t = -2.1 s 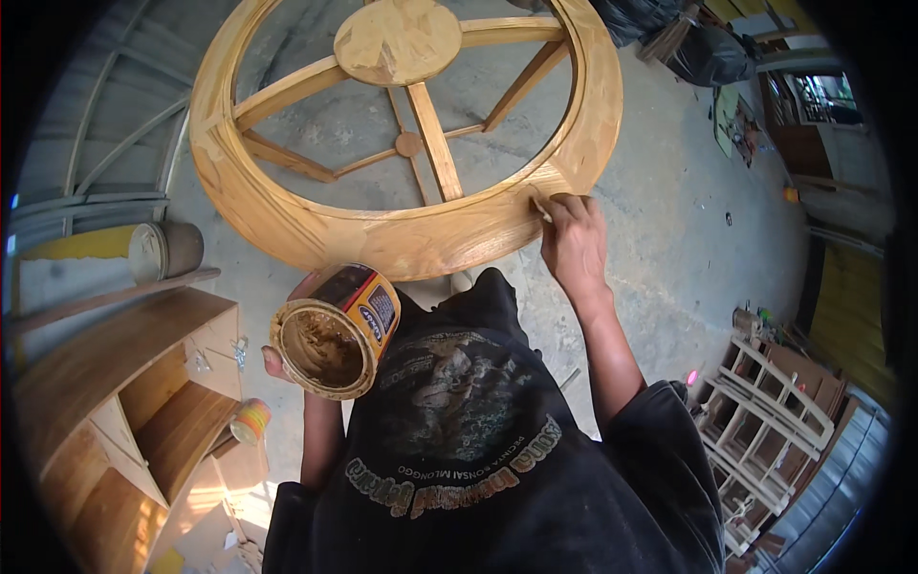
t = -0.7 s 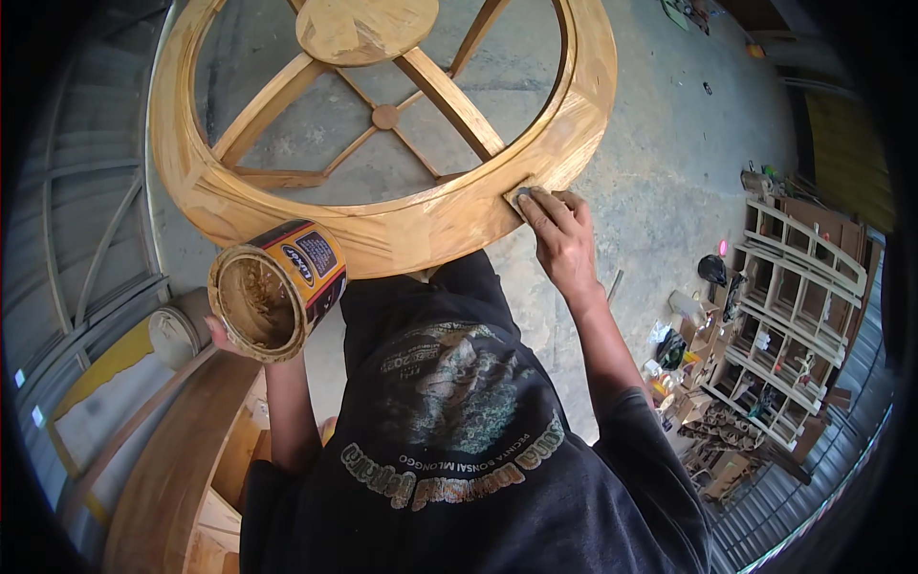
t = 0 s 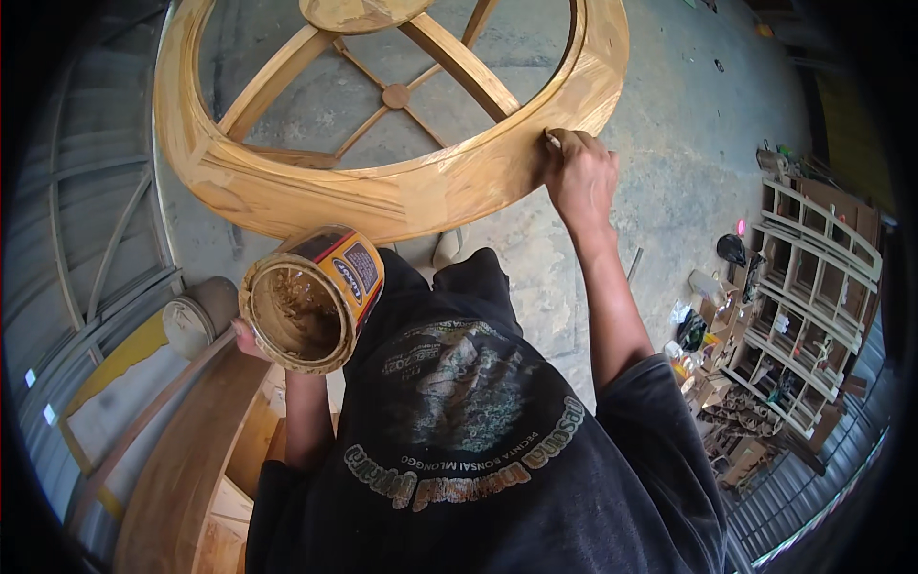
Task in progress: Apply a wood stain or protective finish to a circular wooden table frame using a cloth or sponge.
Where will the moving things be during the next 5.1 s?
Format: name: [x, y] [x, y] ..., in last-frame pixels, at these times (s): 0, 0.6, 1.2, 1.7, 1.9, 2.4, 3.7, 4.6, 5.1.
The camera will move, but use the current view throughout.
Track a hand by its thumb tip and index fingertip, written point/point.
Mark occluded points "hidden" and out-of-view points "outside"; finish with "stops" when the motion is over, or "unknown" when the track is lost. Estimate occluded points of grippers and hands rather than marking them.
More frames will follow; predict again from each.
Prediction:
open yellow-labelled can of wood filler: [311, 300] [249, 278] [238, 270] [216, 287] [218, 288] [224, 295] [311, 310] [365, 327] [331, 316]
small flat filler-stained scraper: [552, 139] [531, 162] [536, 136] [464, 256] [490, 200] [490, 150] [603, 123] [579, 202] [599, 154]
left hand: [223, 326]/[264, 258] [165, 284]/[218, 223] [160, 262]/[235, 207] [139, 287]/[190, 225] [143, 287]/[192, 229] [150, 296]/[198, 240] [223, 313]/[292, 251] [270, 333]/[332, 268] [236, 326]/[292, 261]
right hand: [560, 149]/[556, 135] [551, 188]/[541, 161] [540, 149]/[534, 131] [459, 258]/[460, 248] [510, 217]/[503, 189] [501, 181]/[490, 158] [610, 131]/[600, 119] [593, 226]/[579, 203] [610, 175]/[598, 152]

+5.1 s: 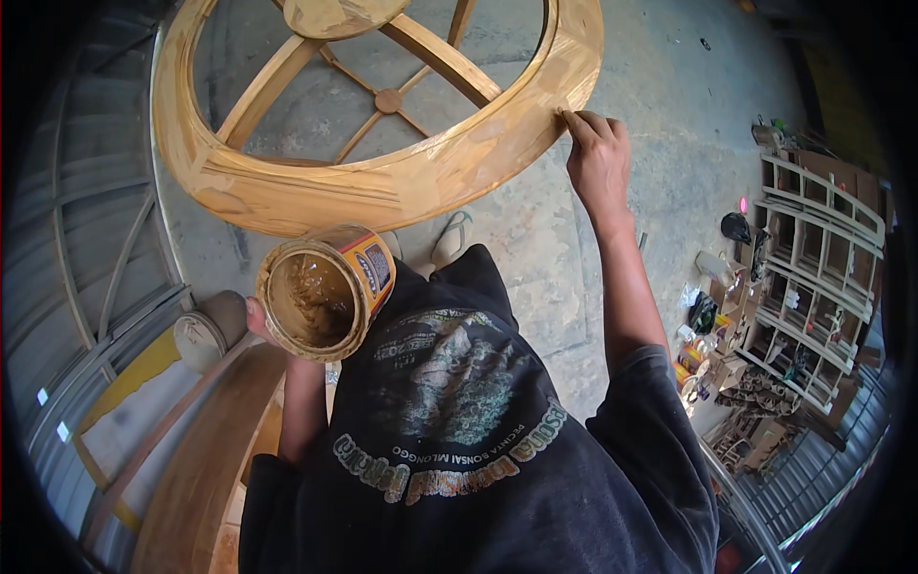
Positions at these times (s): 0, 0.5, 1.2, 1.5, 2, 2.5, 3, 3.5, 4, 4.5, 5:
open yellow-labelled can of wood filler: [326, 293] [310, 282] [308, 283] [293, 274] [271, 271] [292, 321] [325, 364] [336, 374] [408, 395] [419, 406] [410, 211]
small flat filler-stained scraper: [565, 118] [486, 197] [541, 159] [541, 131] [446, 231] [540, 172] [521, 185] [495, 236] [585, 255] [588, 247] [571, 237]
left hand: [237, 306]/[287, 244] [222, 292]/[273, 233] [220, 286]/[275, 230] [208, 274]/[264, 221] [188, 267]/[244, 216] [208, 326]/[256, 266] [240, 375]/[295, 313] [263, 387]/[304, 320] [340, 413]/[373, 351] [360, 433]/[385, 368] [367, 239]/[384, 162]
right hand: [579, 137]/[563, 116] [501, 220]/[486, 193] [560, 182]/[545, 157] [552, 148]/[540, 127] [449, 243]/[445, 219] [553, 200]/[539, 173] [538, 199]/[525, 177] [508, 254]/[499, 227] [592, 255]/[585, 249] [576, 258]/[594, 240] [555, 250]/[575, 236]

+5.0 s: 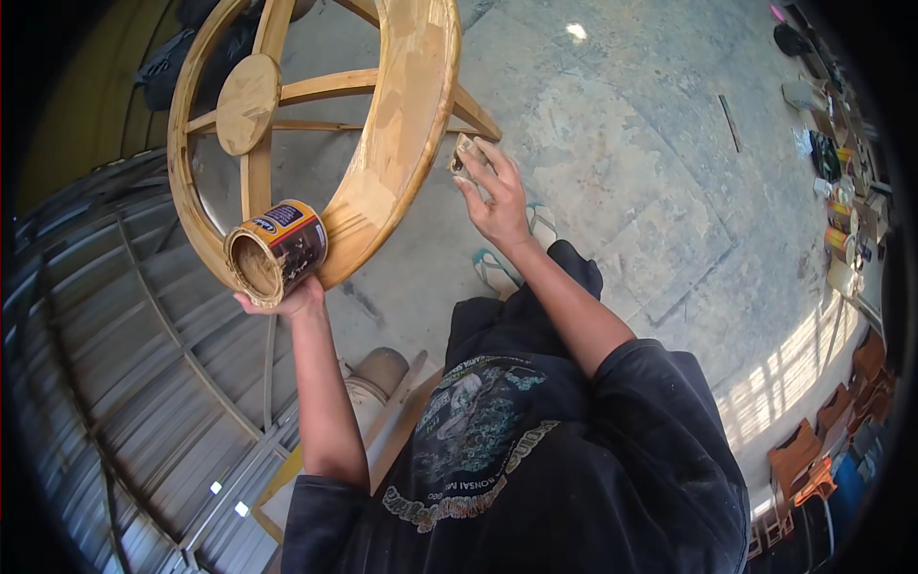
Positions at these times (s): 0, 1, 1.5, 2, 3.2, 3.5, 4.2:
open yellow-labelled can of wood filler: [277, 253] [317, 247] hidden hidden [308, 252] stops
small flat filler-stained scraper: [465, 155] [483, 154] [487, 154] [468, 147] [464, 150] [475, 156] [463, 182]
left hand: [231, 298]/[242, 237] [274, 286]/[282, 228] unknown
right hand: [462, 179]/[464, 151] [473, 164]/[479, 140] [481, 174]/[480, 152] [469, 169]/[461, 144] [454, 164]/[461, 141] [459, 163]/[468, 147] [450, 198]/[457, 176]

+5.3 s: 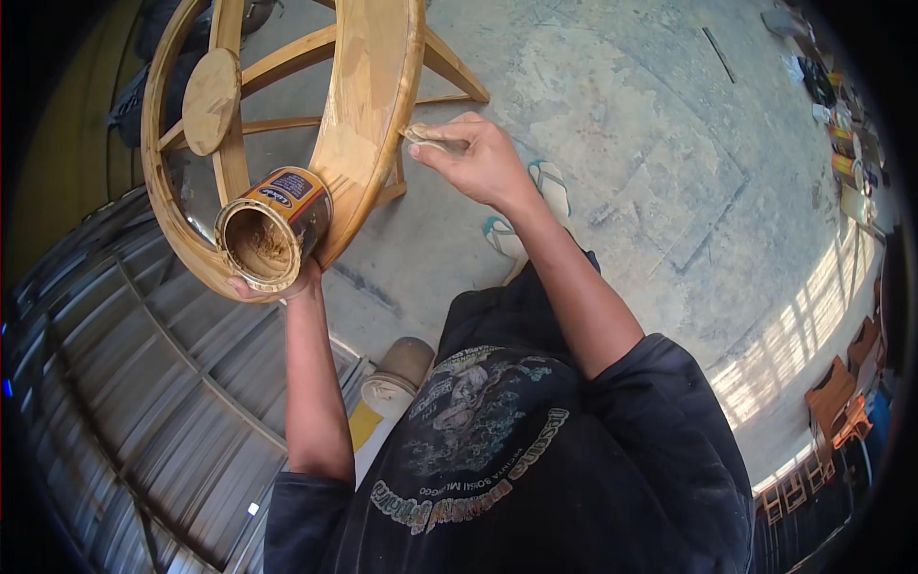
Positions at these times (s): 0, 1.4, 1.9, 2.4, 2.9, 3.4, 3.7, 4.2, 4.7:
open yellow-labelled can of wood filler: [274, 230] [268, 232] [269, 234] [269, 230] [265, 235] [264, 234] [268, 232] [281, 155] [283, 134]
small flat filler-stained scraper: [432, 139] [431, 97] [421, 135] [426, 171] [419, 108] [425, 107] [427, 175] outside outside
left hand: [224, 284]/[236, 207] [219, 292]/[230, 217] [221, 291]/[230, 218] [221, 288]/[229, 214] [217, 291]/[227, 217] [216, 290]/[225, 215] [213, 289]/[227, 211] [209, 205]/[234, 144] unknown
right hand: [415, 151]/[422, 132] [432, 120]/[416, 97] [405, 147]/[414, 117] [410, 183]/[412, 164] [411, 127]/[419, 95] [406, 116]/[412, 104] [410, 191]/[417, 165] outside outside

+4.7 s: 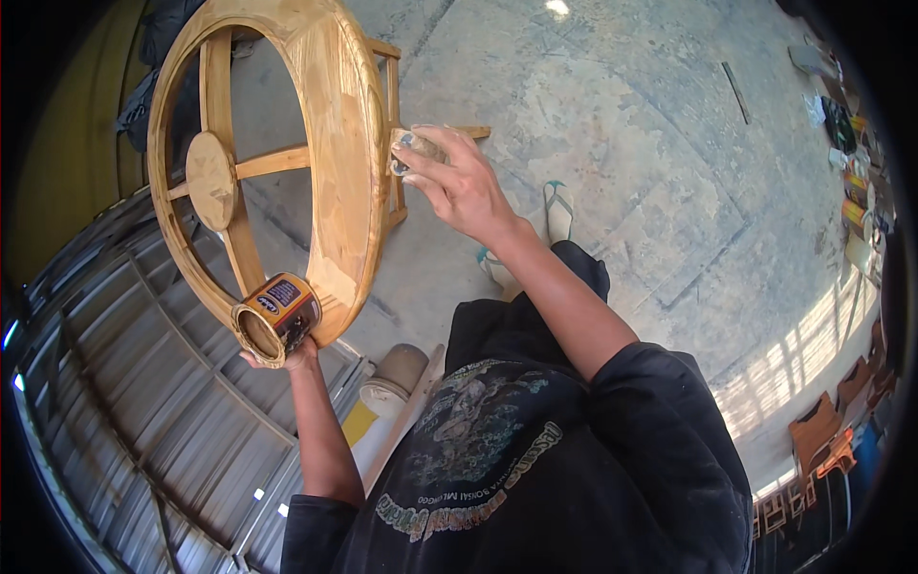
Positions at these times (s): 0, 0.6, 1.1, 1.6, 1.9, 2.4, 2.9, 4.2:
open yellow-labelled can of wood filler: [280, 339] [277, 319] [272, 329] [278, 332] [276, 339] [272, 350] [279, 354] [270, 434]
small flat filler-stained scraper: [413, 152] [424, 176] [388, 209] [396, 199] [408, 204] [381, 250] [388, 255] [391, 389]
right hand: [417, 176]/[400, 153] [432, 198]/[413, 181] [374, 224]/[377, 196] [386, 210]/[390, 180] [390, 217]/[396, 193] [377, 263]/[375, 237] [372, 268]/[378, 245] [381, 398]/[388, 382]

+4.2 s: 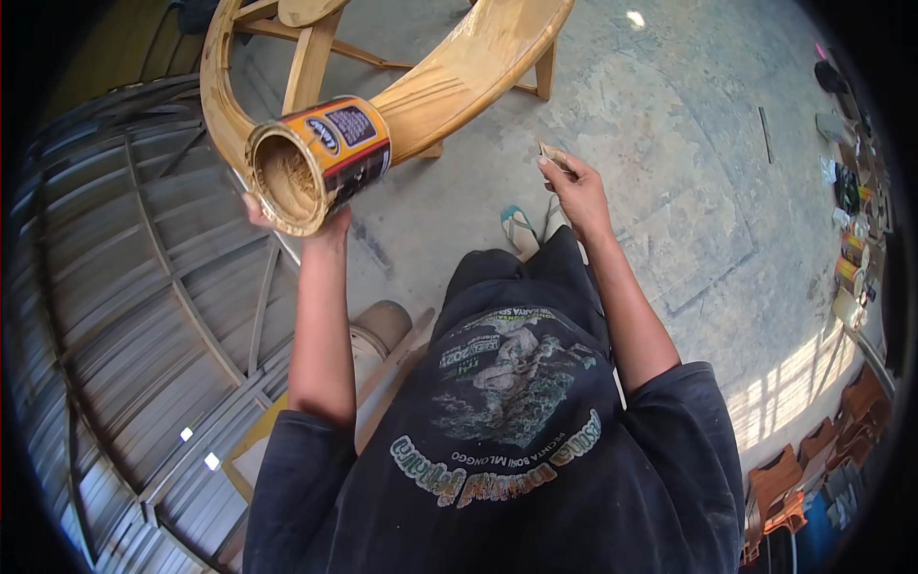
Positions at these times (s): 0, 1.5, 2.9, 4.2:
open yellow-labelled can of wood filler: [318, 162] [216, 248] [213, 292] [135, 210]
small flat filler-stained scraper: [555, 156] [368, 165] [310, 155] [110, 228]
left hand: [240, 196]/[273, 130] [175, 254]/[197, 216] [179, 273]/[204, 251] [117, 222]/[137, 183]
right hand: [541, 162]/[544, 155] [362, 169]/[378, 151] [327, 173]/[305, 155] [111, 234]/[109, 225]

